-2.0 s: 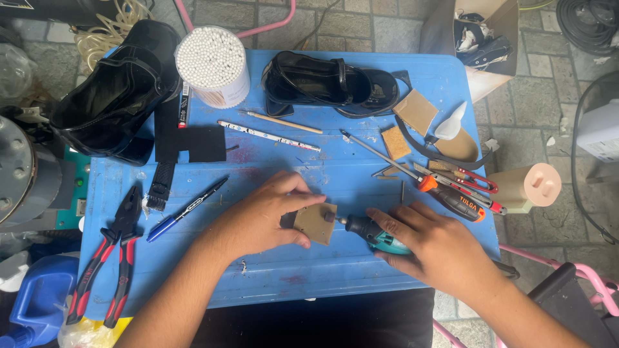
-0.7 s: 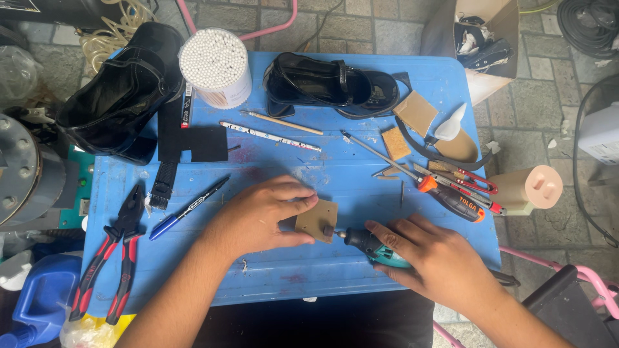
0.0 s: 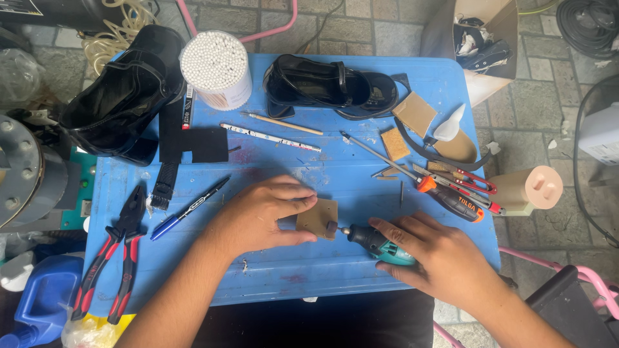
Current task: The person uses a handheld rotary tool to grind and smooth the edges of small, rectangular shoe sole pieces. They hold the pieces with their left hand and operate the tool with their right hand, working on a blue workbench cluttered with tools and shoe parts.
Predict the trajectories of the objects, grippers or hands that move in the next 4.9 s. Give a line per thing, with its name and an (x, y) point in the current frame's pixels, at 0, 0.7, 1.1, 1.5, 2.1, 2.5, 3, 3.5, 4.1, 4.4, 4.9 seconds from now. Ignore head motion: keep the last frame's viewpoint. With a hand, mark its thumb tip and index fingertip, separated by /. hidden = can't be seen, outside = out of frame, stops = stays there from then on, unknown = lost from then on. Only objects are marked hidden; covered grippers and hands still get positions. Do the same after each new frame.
teal and black rotary tool: (389, 247) (394, 247) (391, 263) (391, 235) (390, 236) (388, 231) (386, 234) (379, 261) (384, 235) (380, 250) (384, 235)
right hand: (381, 270)/(374, 221) (385, 269)/(377, 221) (386, 283)/(371, 234) (383, 256)/(377, 206) (381, 257)/(378, 208) (379, 250)/(378, 203) (377, 253)/(374, 206) (375, 283)/(359, 233) (375, 253)/(371, 207) (373, 268)/(365, 222) (375, 252)/(372, 206)

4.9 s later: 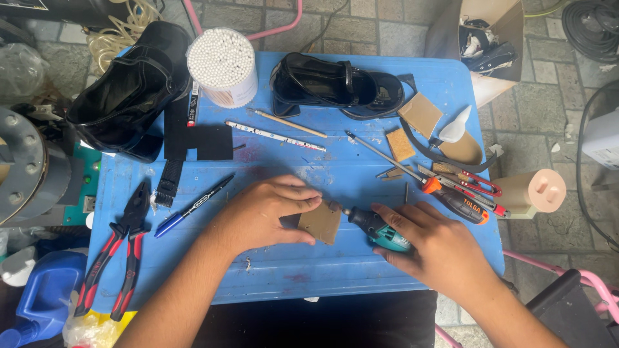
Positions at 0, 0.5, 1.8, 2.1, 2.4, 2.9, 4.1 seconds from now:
teal and black rotary tool: (388, 235) (383, 249) (396, 261) (412, 246) (414, 240) (417, 237) (411, 235)
left hand: (311, 244)/(320, 201) (313, 243)/(319, 201) (318, 244)/(322, 191) (333, 257)/(315, 179) (322, 222)/(336, 189) (311, 203)/(313, 201) (324, 251)/(312, 193)
right hand: (379, 251)/(377, 205) (375, 267)/(369, 221) (388, 287)/(375, 230) (400, 272)/(400, 217) (399, 266)/(402, 210) (403, 261)/(405, 204) (398, 259)/(400, 205)

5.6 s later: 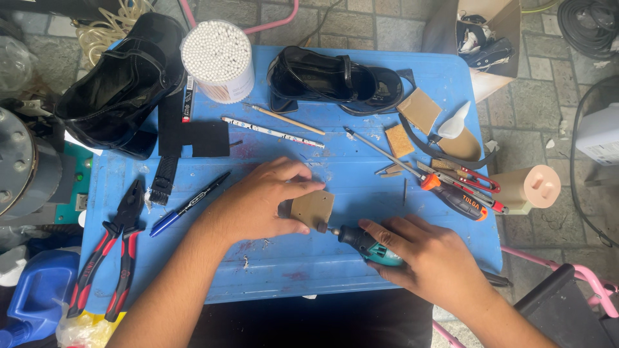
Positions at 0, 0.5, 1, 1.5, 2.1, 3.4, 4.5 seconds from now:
teal and black rotary tool: (380, 248) (384, 235) (384, 248) (392, 227) (388, 252) (382, 253) (390, 228)
right hand: (374, 267)/(363, 222) (377, 256)/(372, 208) (375, 270)/(368, 221) (385, 249)/(379, 200) (380, 277)/(365, 222) (377, 278)/(358, 225) (383, 249)/(379, 201)

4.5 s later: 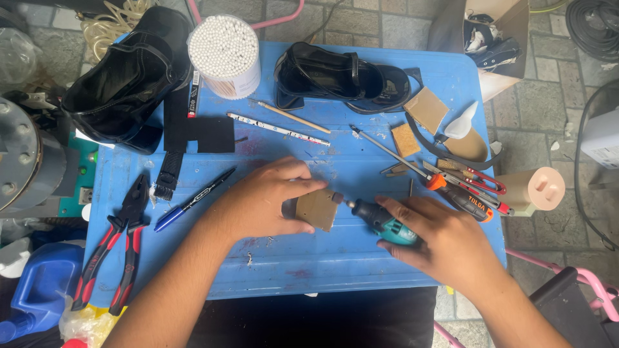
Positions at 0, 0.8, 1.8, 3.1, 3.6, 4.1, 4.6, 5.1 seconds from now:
teal and black rotary tool: (392, 227) (381, 239) (403, 228) (385, 226) (371, 250) (391, 220) (378, 241) (385, 225)
tan sole piece with small holes: (316, 209) (317, 208) (316, 201) (322, 195) stops
left hand: (308, 235)/(326, 189) (308, 236)/(328, 186) (315, 199)/(316, 184) (315, 177)/(330, 184) (311, 173)/(327, 181) stops
right hand: (384, 248)/(381, 199) (375, 260)/(361, 211) (390, 249)/(391, 196) (375, 244)/(371, 195) (365, 270)/(352, 222) (381, 240)/(381, 190) (371, 262)/(361, 213) (374, 246)/(374, 195)

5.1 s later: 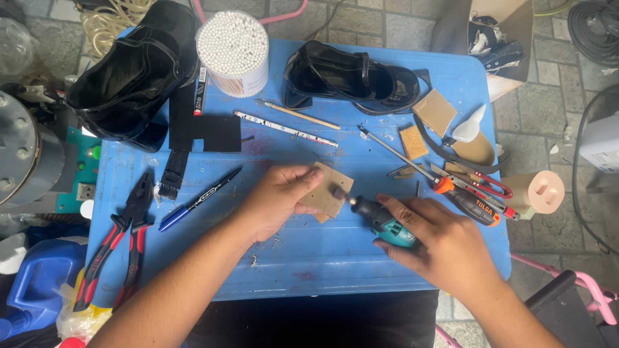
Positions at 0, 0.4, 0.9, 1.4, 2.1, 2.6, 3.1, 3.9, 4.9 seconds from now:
teal and black rotary tool: (393, 227) (389, 231) (391, 222) (396, 219) (384, 244) (389, 219) (395, 223) (389, 235) (396, 215)
right hand: (380, 247)/(382, 196) (379, 250)/(379, 199) (379, 241)/(380, 191) (383, 239)/(384, 187) (377, 263)/(366, 214) (380, 238)/(379, 187) (384, 243)/(385, 191) (381, 254)/(373, 203) (384, 235)/(384, 183)

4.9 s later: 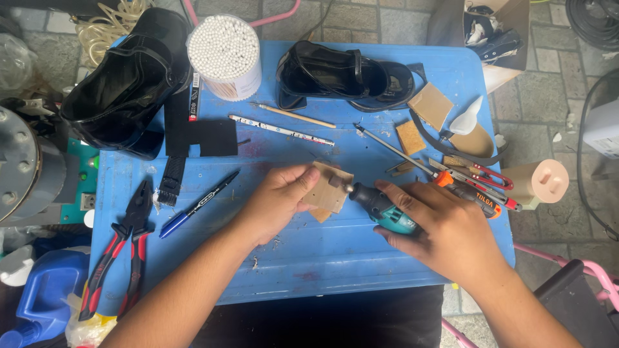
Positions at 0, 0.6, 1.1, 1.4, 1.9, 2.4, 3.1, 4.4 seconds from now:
teal and black rotary tool: (393, 214) (379, 236) (383, 223) (396, 226) (389, 240) (412, 214) (398, 220) (431, 230)
left hand: (315, 173)/(331, 173) (312, 170)/(329, 175) (317, 172)/(334, 177) (312, 171)/(331, 175) (310, 167)/(327, 173) (325, 200)/(328, 176) (327, 215)/(335, 194) (299, 219)/(301, 195)
right hand: (382, 234)/(380, 181) (374, 257)/(361, 208) (375, 242)/(370, 194) (386, 246)/(380, 197) (384, 261)/(371, 212) (396, 235)/(403, 181) (386, 240)/(385, 190) (442, 221)/(407, 187)

